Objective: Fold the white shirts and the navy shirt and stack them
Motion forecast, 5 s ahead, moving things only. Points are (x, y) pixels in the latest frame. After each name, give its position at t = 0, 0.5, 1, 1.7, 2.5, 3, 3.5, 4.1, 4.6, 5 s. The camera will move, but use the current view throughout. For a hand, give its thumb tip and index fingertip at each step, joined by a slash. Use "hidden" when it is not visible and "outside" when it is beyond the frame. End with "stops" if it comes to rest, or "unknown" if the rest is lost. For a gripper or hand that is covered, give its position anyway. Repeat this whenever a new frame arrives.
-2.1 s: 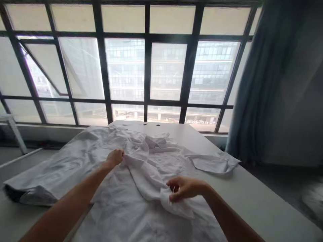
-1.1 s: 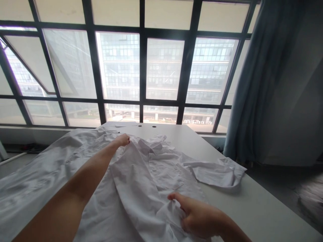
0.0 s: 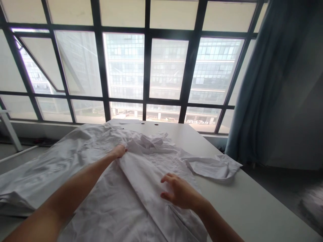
white long-sleeved shirt: (146, 185) (145, 186) (145, 182) (146, 182) (150, 189) (141, 195) (133, 198) (138, 196) stops
left hand: (127, 150)/(125, 152) (122, 154)/(118, 159) (135, 150)/(135, 146) (135, 151)/(134, 145) (128, 163)/(128, 156) (127, 160)/(129, 160) (119, 178)/(124, 172) (111, 176)/(120, 167) (118, 181)/(126, 164) (109, 189)/(113, 185)
right hand: (163, 196)/(160, 183) (157, 220)/(155, 186) (149, 209)/(149, 182) (143, 211)/(144, 184) (203, 164)/(207, 163) (186, 152)/(194, 138) (137, 208)/(128, 195) (173, 177)/(165, 169) (169, 167)/(167, 167) (186, 161)/(183, 160)

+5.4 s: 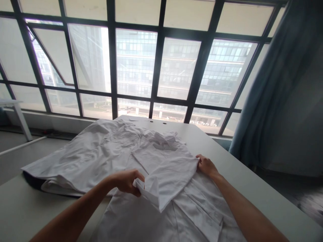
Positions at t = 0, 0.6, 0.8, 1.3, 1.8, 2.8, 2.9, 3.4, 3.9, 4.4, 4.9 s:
white long-sleeved shirt: (161, 186) (162, 185) (162, 183) (161, 174) (162, 174) (162, 175) (162, 177) (163, 180) (167, 190) (167, 192) (179, 192)
left hand: (139, 199)/(140, 194) (151, 185)/(142, 189) (160, 202)/(163, 185) (161, 209)/(167, 185) (163, 200)/(169, 191) (146, 155)/(143, 148) (146, 155)/(144, 148) (145, 154)/(143, 147) (138, 162)/(135, 156) (139, 180)/(131, 177) (171, 182)/(163, 187)
right hand: (200, 161)/(196, 158) (189, 156)/(189, 153) (184, 156)/(184, 152) (176, 150)/(179, 147) (178, 148)/(180, 145) (180, 147)/(182, 144) (178, 149)/(180, 146) (182, 155)/(183, 151) (195, 168)/(198, 161) stops

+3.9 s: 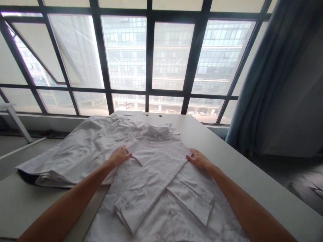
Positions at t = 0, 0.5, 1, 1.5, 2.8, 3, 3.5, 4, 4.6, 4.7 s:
white long-sleeved shirt: (159, 178) (159, 180) (169, 178) (173, 179) (170, 172) (168, 173) (162, 174) (160, 175) (159, 165) (157, 163)
left hand: (130, 154)/(128, 149) (129, 170)/(122, 168) (158, 170)/(150, 174) (164, 190)/(156, 195) (156, 167)/(154, 156) (155, 165)/(155, 156) (154, 165)/(155, 158) (153, 171)/(155, 162) (154, 147)/(152, 140) (152, 143)/(150, 136)
right hand: (187, 156)/(190, 149) (188, 157)/(190, 150) (188, 157)/(189, 150) (188, 157)/(189, 150) (197, 162)/(197, 161) (191, 158)/(190, 156) (158, 168)/(161, 161) (156, 180)/(160, 170) (154, 169)/(154, 159) (153, 171)/(153, 158)

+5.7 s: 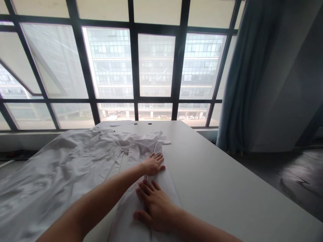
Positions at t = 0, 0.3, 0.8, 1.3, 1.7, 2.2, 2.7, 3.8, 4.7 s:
white long-sleeved shirt: (146, 185) (147, 180) (146, 185) (149, 201) (149, 202) (149, 205) (148, 205) (146, 202) (142, 202)
left hand: (166, 167)/(166, 160) (164, 154)/(162, 148) (157, 152)/(159, 146) (130, 183)/(136, 172) (117, 207)/(132, 191) outside/(144, 225) (122, 196)/(126, 213) (121, 166)/(119, 174) (120, 192)/(117, 174)
right hand: (132, 217)/(135, 188) (132, 217)/(135, 188) (133, 217)/(135, 188) (156, 181)/(152, 172) (175, 190)/(165, 174) (177, 228)/(159, 216) (164, 185)/(166, 190) (160, 179)/(163, 182) (180, 223)/(164, 204)

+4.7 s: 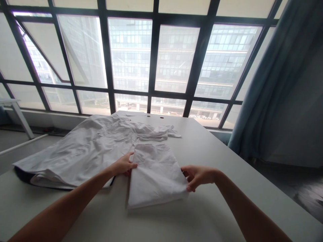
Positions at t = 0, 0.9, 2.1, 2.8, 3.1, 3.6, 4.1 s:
white long-sleeved shirt: (156, 175) (149, 171) (152, 169) (152, 171) (151, 171) (151, 173) (166, 198)
left hand: (139, 165)/(135, 153) (132, 155)/(130, 147) (137, 159)/(135, 150) (156, 182)/(156, 168) (156, 182)/(154, 168) (148, 170)/(147, 159) (160, 186)/(159, 171)
right hand: (188, 191)/(175, 179) (176, 200)/(164, 180) (171, 172)/(169, 157) (155, 180)/(159, 165) (156, 179)/(160, 164) (155, 176)/(157, 165) (160, 169)/(159, 158)

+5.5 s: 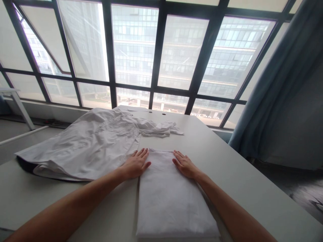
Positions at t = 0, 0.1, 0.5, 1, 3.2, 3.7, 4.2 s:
white long-sleeved shirt: (171, 192) (172, 192) (167, 178) (160, 163) (234, 158) stops
left hand: (153, 165)/(153, 154) (159, 175)/(161, 162) (162, 178)/(162, 163) (143, 156)/(140, 148) unknown
right hand: (172, 159)/(172, 153) (173, 159)/(173, 152) (172, 159)/(174, 150) (175, 159)/(175, 152) (215, 155)/(219, 155) (215, 158)/(214, 155) (199, 157)/(199, 153)

